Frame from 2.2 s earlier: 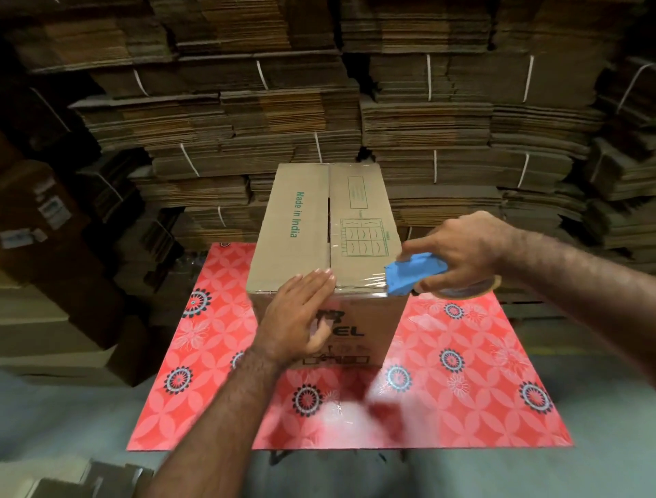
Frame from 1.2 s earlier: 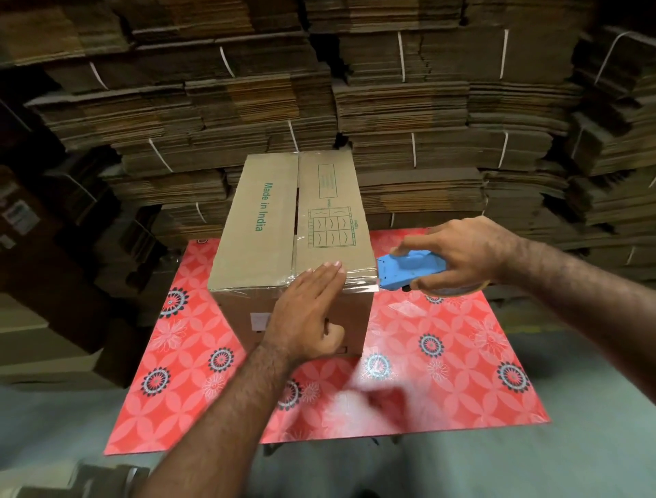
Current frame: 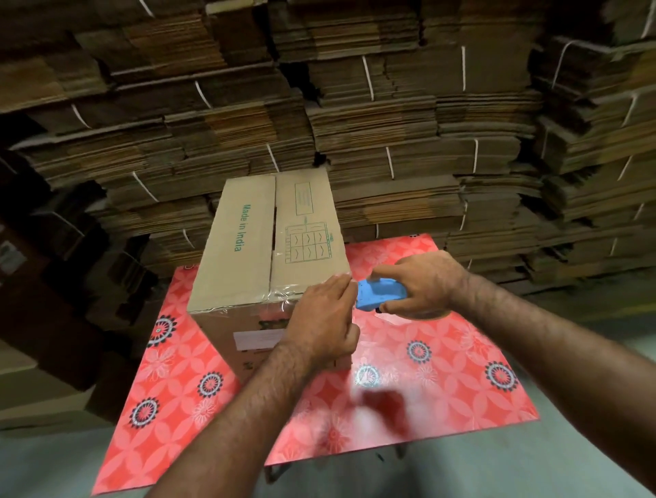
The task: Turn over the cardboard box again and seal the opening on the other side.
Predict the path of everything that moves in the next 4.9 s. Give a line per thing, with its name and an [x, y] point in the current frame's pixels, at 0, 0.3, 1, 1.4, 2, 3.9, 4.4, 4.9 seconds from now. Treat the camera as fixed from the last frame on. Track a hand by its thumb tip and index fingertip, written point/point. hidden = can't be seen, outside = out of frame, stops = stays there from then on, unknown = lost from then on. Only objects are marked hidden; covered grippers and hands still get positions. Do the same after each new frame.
blue tape dispenser with tape roll: [396, 295] [413, 321] [421, 356] stops
left hand: [349, 329]/[351, 289] [341, 334]/[347, 288] [349, 341]/[359, 290] [314, 342]/[320, 287] [294, 336]/[301, 279] [250, 321]/[269, 284] [222, 326]/[241, 282] [216, 349]/[229, 303]
right hand: [379, 306]/[374, 275] [400, 332]/[399, 304] [401, 361]/[406, 334] [340, 277]/[348, 259] [356, 277]/[365, 263] unknown

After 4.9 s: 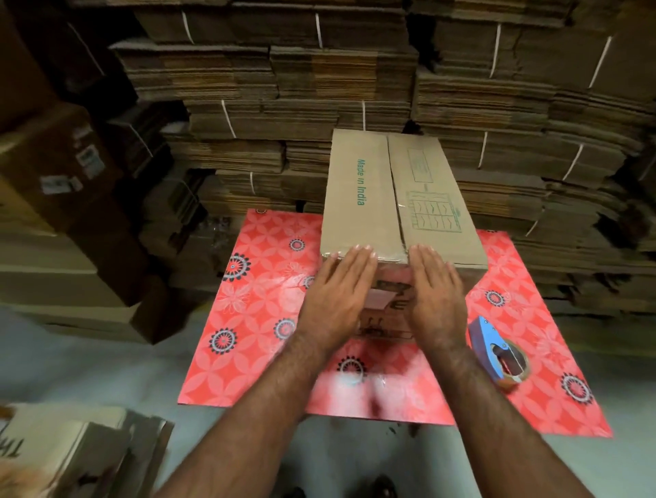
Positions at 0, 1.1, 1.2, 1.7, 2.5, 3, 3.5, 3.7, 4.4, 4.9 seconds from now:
left hand: [354, 299]/[371, 257] [375, 261]/[351, 251] [371, 259]/[350, 251] [329, 260]/[327, 252] [330, 270]/[346, 249] [370, 264]/[376, 242] [364, 266]/[376, 244] [372, 263]/[377, 245] [408, 269]/[410, 246] [345, 247]/[331, 221]
right hand: [421, 295]/[420, 249] [381, 261]/[398, 243] [383, 266]/[399, 242] [364, 261]/[366, 241] [468, 284]/[470, 256] [440, 272]/[438, 245] [479, 263]/[495, 247] [469, 287]/[488, 270] [434, 269]/[433, 242] [435, 269]/[432, 248]

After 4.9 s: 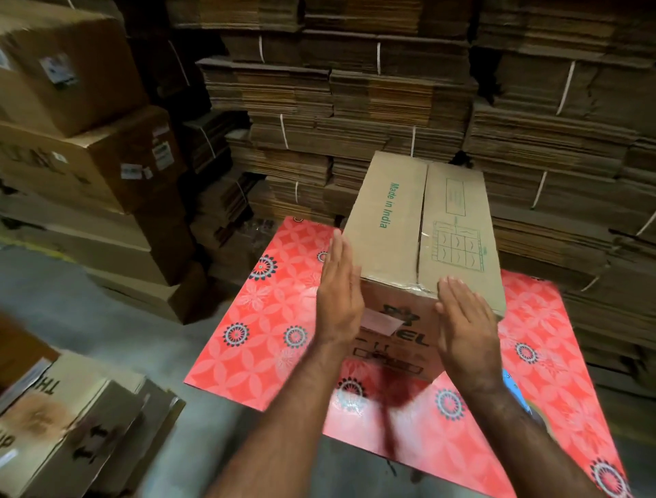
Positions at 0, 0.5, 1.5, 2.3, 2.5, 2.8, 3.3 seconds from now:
brown cardboard box with green print: [418, 263] [418, 263] [418, 263] [418, 263] [418, 263] [418, 263] [444, 308]
left hand: [354, 266]/[346, 238] [370, 306]/[326, 285] [373, 305]/[376, 260] [374, 283]/[377, 260] [383, 262]/[376, 241] [383, 251]/[365, 235] [393, 299]/[387, 275]
right hand: [445, 305]/[447, 283] [444, 306]/[446, 284] [429, 294]/[433, 270] [469, 305]/[470, 285] [490, 272]/[496, 255] [470, 277]/[481, 259] [521, 333]/[525, 308]

